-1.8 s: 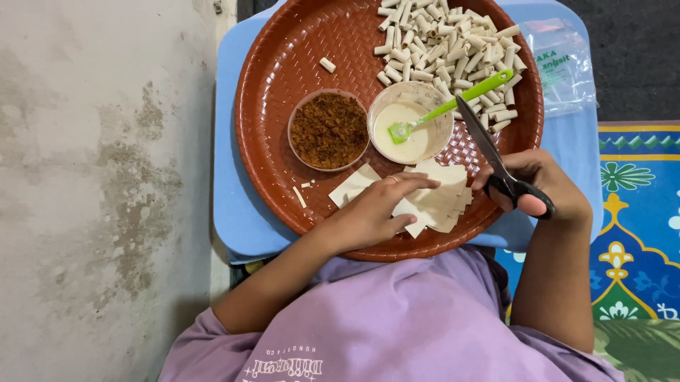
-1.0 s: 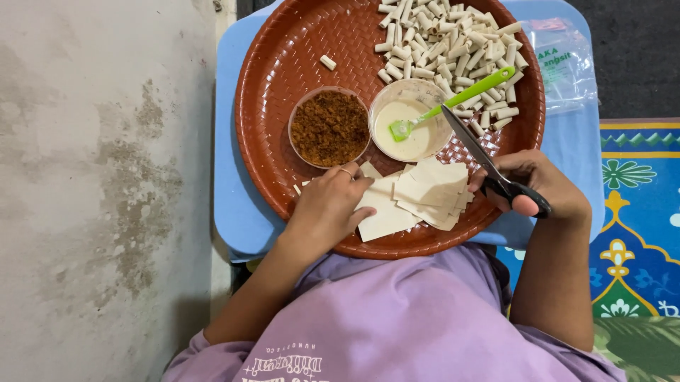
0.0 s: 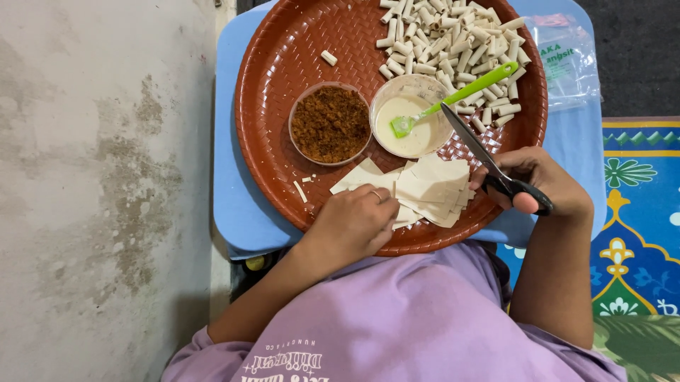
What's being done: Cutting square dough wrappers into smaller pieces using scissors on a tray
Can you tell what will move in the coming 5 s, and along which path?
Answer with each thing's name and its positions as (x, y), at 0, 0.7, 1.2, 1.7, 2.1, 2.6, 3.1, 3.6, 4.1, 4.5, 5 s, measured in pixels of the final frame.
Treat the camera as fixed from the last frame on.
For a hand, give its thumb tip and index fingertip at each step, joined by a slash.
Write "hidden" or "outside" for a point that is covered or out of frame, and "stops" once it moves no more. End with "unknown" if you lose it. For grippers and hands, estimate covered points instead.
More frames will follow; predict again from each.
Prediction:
black-handled scissors: (493, 169) (493, 171) (492, 170) (491, 168) (496, 159) (501, 149) (521, 141) (503, 150) (493, 145) (484, 147) (482, 150)
square dough wrapper: (398, 209) (403, 171) (401, 162) (395, 171) (389, 171) (396, 171) (394, 167) (398, 169) (397, 172) (396, 171) (392, 169)
left hand: (384, 220)/(385, 213) (392, 187)/(391, 157) (373, 178)/(391, 140) (386, 182)/(392, 146) (394, 186)/(397, 160) (387, 191)/(398, 158) (387, 185)/(398, 142) (372, 199)/(398, 142) (363, 167)/(384, 113) (342, 148)/(374, 109) (379, 173)/(383, 137)
right hand: (524, 206)/(482, 186) (523, 209)/(482, 188) (519, 207)/(482, 187) (520, 206)/(481, 187) (525, 198)/(481, 174) (535, 201)/(478, 165) (562, 194)/(498, 143) (463, 203)/(472, 163) (460, 186)/(461, 165) (472, 177)/(456, 171) (468, 179)/(452, 172)

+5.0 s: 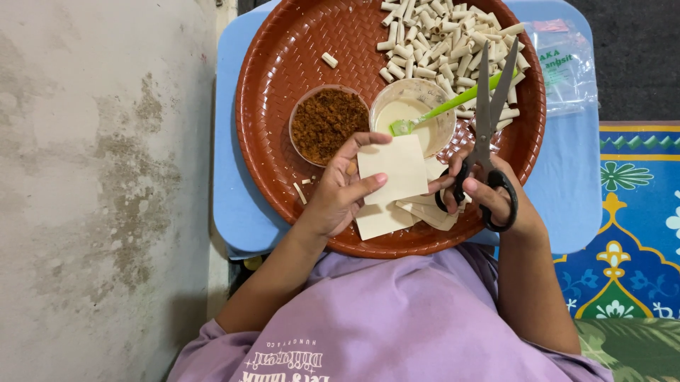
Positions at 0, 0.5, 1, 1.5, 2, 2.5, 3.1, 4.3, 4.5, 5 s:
black-handled scissors: (482, 152) (519, 164) (505, 193) (505, 196) (487, 195) (481, 195) (480, 195) (463, 198) (462, 198) (514, 189)
square dough wrapper: (393, 170) (382, 173) (388, 182) (393, 188) (396, 193) (397, 193) (397, 193) (402, 200) (402, 200) (406, 203)
left hand: (379, 174)/(384, 138) (390, 182)/(392, 149) (396, 190)/(403, 159) (401, 191)/(403, 162) (404, 198)/(410, 168) (404, 199)/(411, 168) (405, 198)/(410, 167) (410, 206)/(417, 173) (409, 207)/(417, 172) (411, 215)/(424, 173)
right hand: (468, 181)/(452, 173) (517, 224)/(506, 171) (523, 248)/(499, 199) (524, 243)/(498, 204) (507, 244)/(493, 212) (502, 243)/(484, 207) (501, 240)/(491, 211) (481, 242)/(472, 211) (481, 241)/(471, 211) (540, 237)/(513, 206)

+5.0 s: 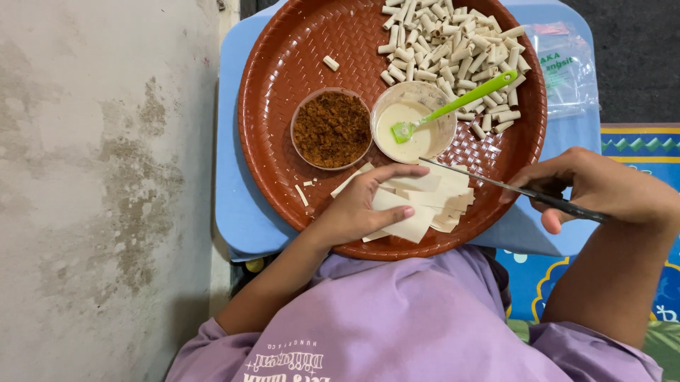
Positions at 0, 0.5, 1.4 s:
black-handled scissors: (512, 189) (515, 189) (480, 124)
square dough wrapper: (406, 204) (408, 204) (411, 184)
left hand: (410, 216)/(423, 173) (407, 218)/(432, 187) (407, 198)/(402, 190)
right hand: (538, 236)/(511, 206) (524, 227)/(505, 199) (434, 170)/(451, 150)

